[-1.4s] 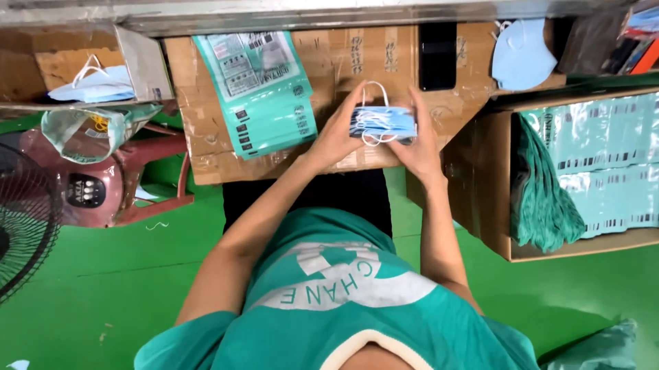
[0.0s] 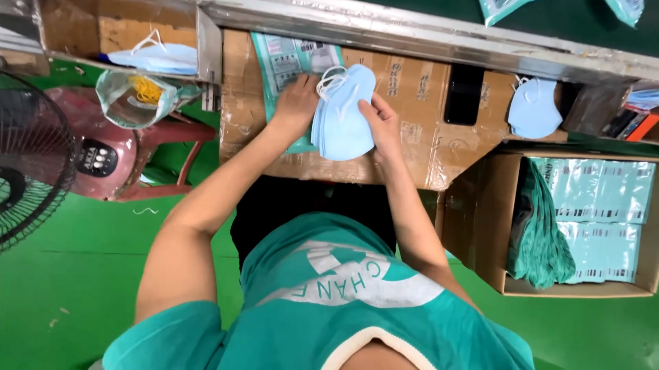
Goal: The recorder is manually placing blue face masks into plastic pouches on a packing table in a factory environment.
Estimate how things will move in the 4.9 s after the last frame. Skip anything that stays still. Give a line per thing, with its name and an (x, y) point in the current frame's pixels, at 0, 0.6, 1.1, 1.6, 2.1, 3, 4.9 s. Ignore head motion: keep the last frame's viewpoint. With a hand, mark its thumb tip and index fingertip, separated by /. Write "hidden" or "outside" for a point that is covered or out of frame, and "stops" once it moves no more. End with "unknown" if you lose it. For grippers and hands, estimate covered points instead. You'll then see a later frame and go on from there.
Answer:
stack of blue face masks: (345, 115) (356, 146) (375, 135) (389, 103) (401, 138) (347, 161) (520, 32)
teal printed plastic pouch: (295, 87) (328, 86) (352, 85) (374, 95) (395, 140) (335, 157) (520, 42)
left hand: (313, 104)/(317, 92) (339, 114)/(336, 111) (358, 134)/(349, 118) (388, 177)/(390, 171) (366, 145)/(367, 138) (346, 144)/(342, 141) unknown
right hand: (358, 104)/(356, 93) (359, 134)/(368, 126) (382, 124)/(394, 110) (389, 136)/(385, 139) (405, 149)/(419, 132) (366, 153)/(370, 147) (440, 39)/(455, 18)

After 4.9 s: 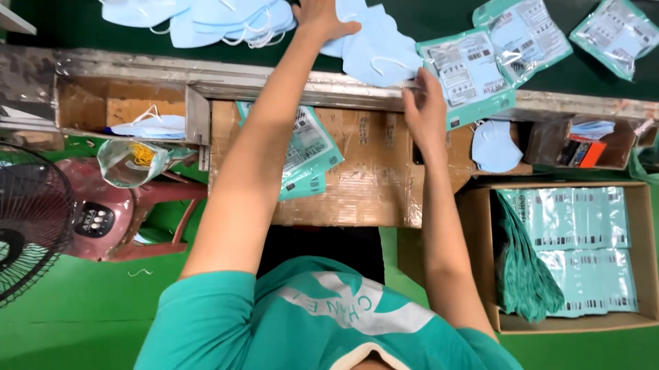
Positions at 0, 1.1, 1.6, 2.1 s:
stack of blue face masks: (376, 49) (389, 186) (381, 188) (382, 176)
right hand: (403, 91)/(415, 73) (385, 196)/(404, 168) (372, 197)/(400, 162) (400, 181)/(403, 167)

